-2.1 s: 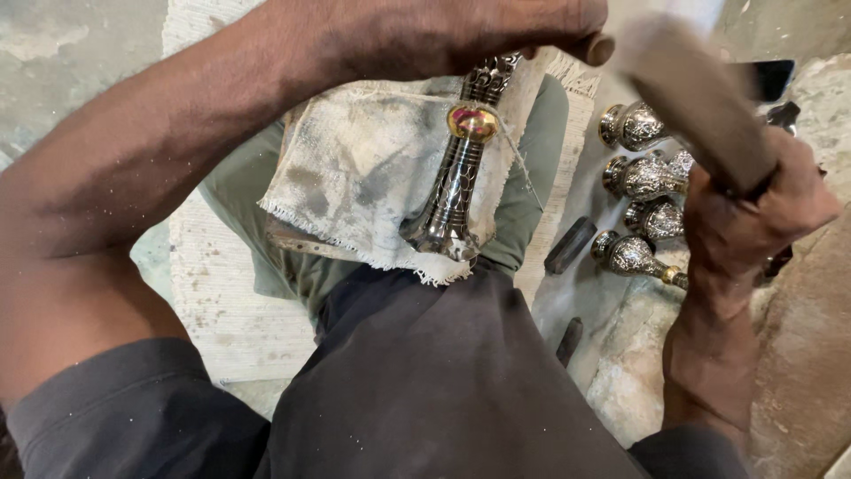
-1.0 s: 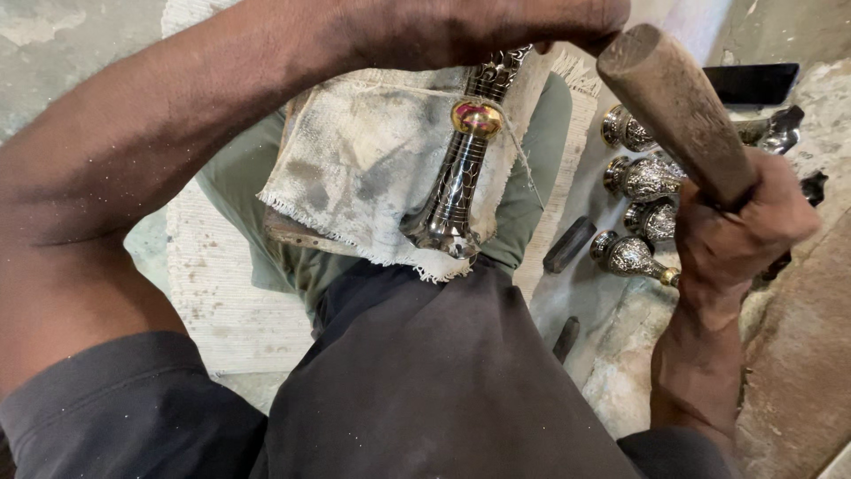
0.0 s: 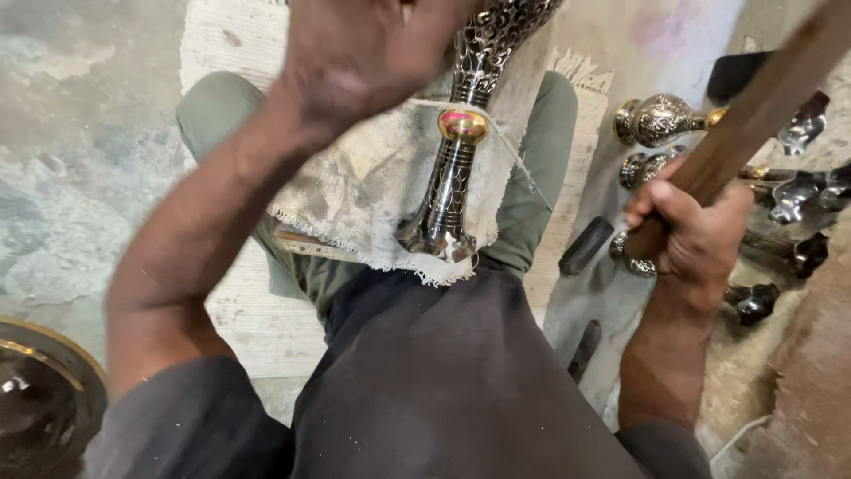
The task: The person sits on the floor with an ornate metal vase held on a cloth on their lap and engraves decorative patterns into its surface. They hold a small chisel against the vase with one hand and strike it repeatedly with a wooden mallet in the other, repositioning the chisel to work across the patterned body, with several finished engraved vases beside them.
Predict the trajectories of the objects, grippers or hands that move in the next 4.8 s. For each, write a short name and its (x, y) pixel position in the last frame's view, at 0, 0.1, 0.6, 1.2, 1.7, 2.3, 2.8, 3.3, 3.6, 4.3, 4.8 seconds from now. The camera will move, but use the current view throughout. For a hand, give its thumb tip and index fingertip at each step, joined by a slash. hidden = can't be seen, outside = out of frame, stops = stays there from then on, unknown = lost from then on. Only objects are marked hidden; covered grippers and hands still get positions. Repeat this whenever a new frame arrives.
flat wooden mallet stick: (751, 120) (766, 138) outside outside outside outside outside outside outside outside (541, 1)
small metal chisel: (543, 16) (538, 14) (515, 2) outside outside (514, 1) (518, 4) (511, 1) (513, 5) outside outside
right hand: (657, 182)/(668, 172) (667, 183)/(689, 157) (728, 90)/(774, 61) outside outside outside outside outside outside outside (743, 3)/outside

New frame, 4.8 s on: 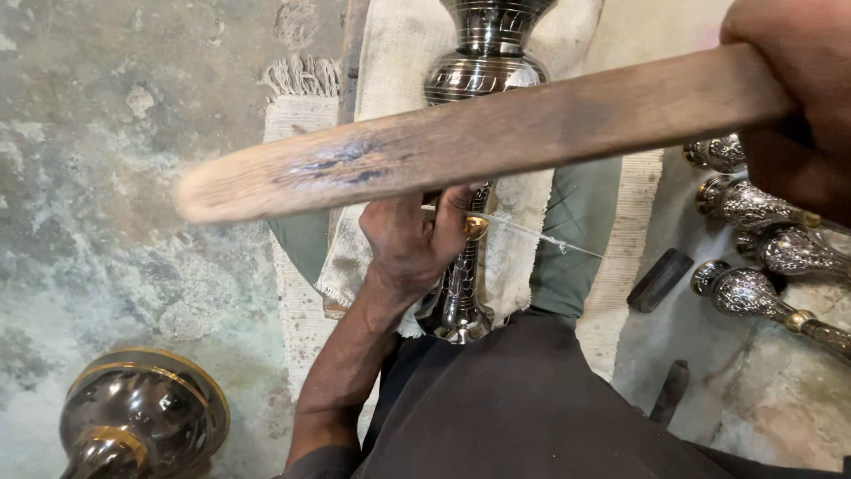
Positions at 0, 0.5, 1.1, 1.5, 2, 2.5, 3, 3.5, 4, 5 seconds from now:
flat wooden mallet stick: (505, 133) (433, 69) (426, 22) (384, 38) (467, 81) (423, 57) (475, 78) (467, 56) (458, 34) (587, 31)
small metal chisel: (427, 159) (420, 153) (419, 149) (417, 151) (424, 153) (420, 146) (418, 148) (398, 138) (397, 132) (418, 334)
left hand: (458, 187)/(433, 159) (445, 162)/(411, 121) (452, 158)/(417, 124) (450, 159)/(418, 127) (453, 160)/(429, 137) (447, 156)/(430, 133) (441, 159)/(418, 129) (436, 154)/(409, 127) (436, 154)/(415, 133) (456, 316)/(427, 309)
right hand: (736, 117)/(715, 77) (708, 99)/(681, 59) (677, 62)/(638, 28) (667, 57)/(627, 26) (652, 52)/(607, 26) (653, 66)/(614, 23) (634, 61)/(609, 16) (615, 44)/outside (617, 34)/outside (517, 18)/(537, 16)

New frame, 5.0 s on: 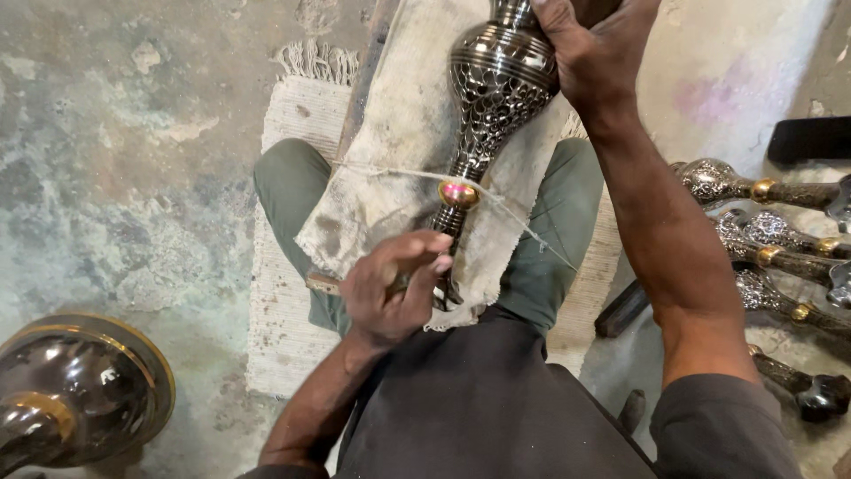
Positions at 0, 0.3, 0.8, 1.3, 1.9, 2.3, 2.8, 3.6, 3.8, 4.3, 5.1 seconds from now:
flat wooden mallet stick: (596, 11) (626, 24) (697, 54) (793, 95) (533, 53) (537, 104) (520, 119) (542, 77) (560, 105) (561, 134) (645, 98)
small metal chisel: (406, 269) (433, 251) (429, 239) (499, 88) hidden hidden hidden hidden hidden hidden (507, 102)
dark engraved metal vase with gold bands: (472, 158) (474, 163) (482, 168) (491, 175) stops
left hand: (444, 258)/(419, 242) (456, 261)/(441, 238) (457, 238)/(452, 232) (519, 98)/(511, 67) (504, 99)/(493, 72) (492, 106)/(499, 72) (496, 105)/(498, 72) (500, 106)/(503, 72) (489, 113)/(499, 95) (499, 122)/(507, 93) (515, 119)/(512, 92)

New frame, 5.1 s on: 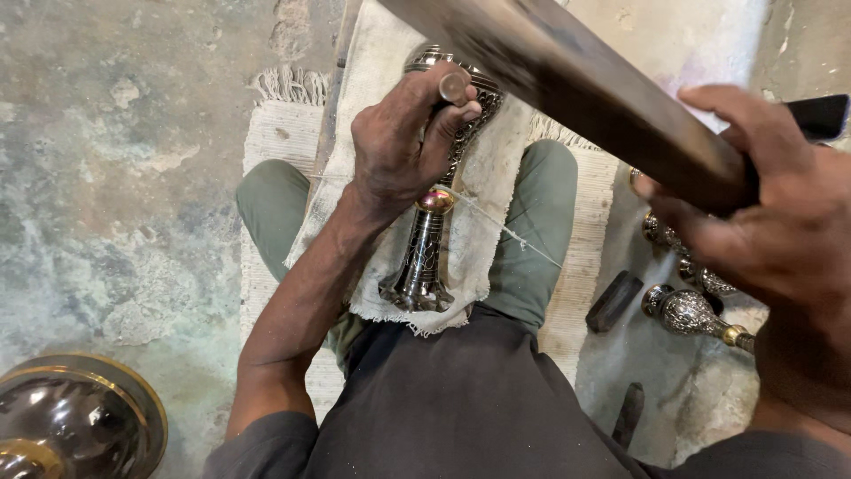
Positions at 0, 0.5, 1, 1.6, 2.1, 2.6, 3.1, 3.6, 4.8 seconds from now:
flat wooden mallet stick: (572, 80) (521, 108) (511, 107) (626, 113) (627, 110) (658, 121) (705, 118) (755, 148) (753, 156)
small metal chisel: (453, 92) hidden hidden (439, 92) (489, 117) (493, 110) (494, 113) (499, 116) (500, 126)
left hand: (463, 108)/(456, 82) (457, 111)/(450, 85) (455, 108)/(451, 81) (461, 117)/(458, 90) (474, 131)/(498, 96) (482, 132)/(498, 93) (477, 127)/(500, 102) (479, 123)/(505, 101) (476, 131)/(509, 106)
right hand: (657, 186)/(700, 93) (655, 195)/(672, 120) (670, 203)/(693, 147) (627, 218)/(681, 182) (604, 208)/(649, 179) (619, 196)/(653, 172) (616, 207)/(634, 181) (622, 198)/(650, 190) (619, 211)/(655, 189)

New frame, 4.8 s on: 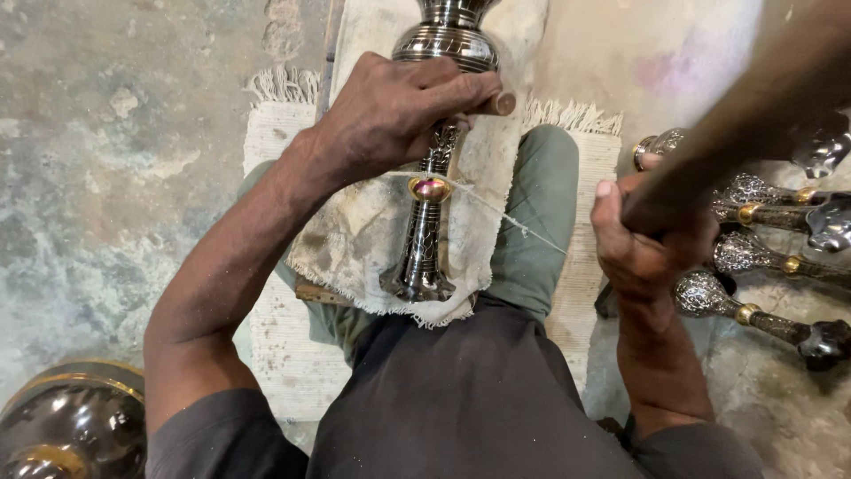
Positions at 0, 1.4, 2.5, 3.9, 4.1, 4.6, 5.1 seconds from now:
flat wooden mallet stick: (745, 120) (621, 122) (590, 114) (504, 100) (493, 92) (482, 89) (537, 62)
small metal chisel: (489, 105) (491, 110) (459, 91) hidden hidden hidden (458, 87)
left hand: (466, 112)/(496, 84) (465, 116)/(498, 92) (457, 109)/(464, 72) (431, 93)/(439, 97) (434, 97)/(442, 102) (438, 96)/(448, 98) (441, 94)/(462, 70)
right hand: (614, 185)/(648, 160) (604, 192)/(635, 169) (588, 211)/(621, 181) (639, 152)/(656, 103) (629, 149)/(644, 112) (622, 156)/(630, 123) (633, 144)/(638, 127)

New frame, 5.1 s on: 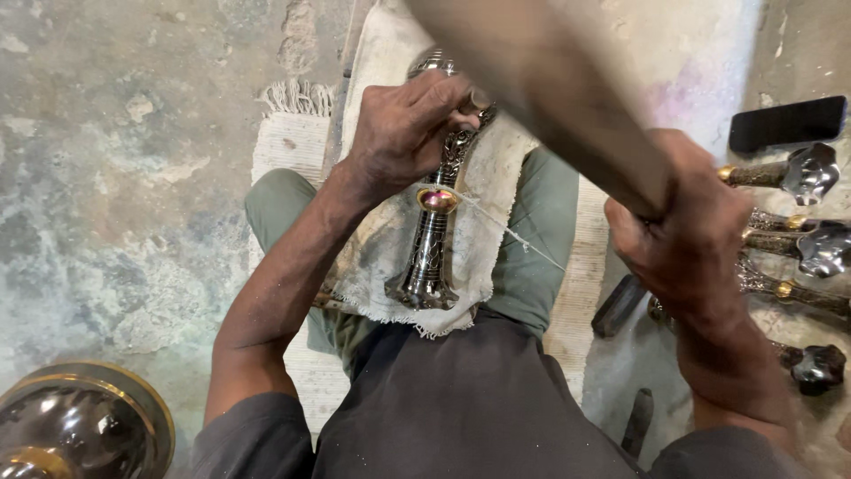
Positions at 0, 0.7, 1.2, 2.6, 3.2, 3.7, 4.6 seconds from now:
flat wooden mallet stick: (552, 80) (549, 104) (525, 84) (453, 60) (453, 45) (517, 34) (544, 40)
small metal chisel: (472, 102) (435, 89) (412, 104) (413, 93) (417, 94) (420, 85) (439, 83)
left hand: (454, 109)/(478, 86) (434, 100)/(442, 92) (428, 112)/(410, 78) (430, 105)/(418, 73) (427, 102)/(418, 73) (432, 97)/(425, 63) (441, 96)/(439, 61)
right hand: (646, 164)/(653, 146) (648, 176)/(663, 144) (631, 153)/(646, 109) (633, 92)/(657, 57) (623, 90)/(622, 34) (670, 96)/(677, 32) (650, 119)/(675, 76)

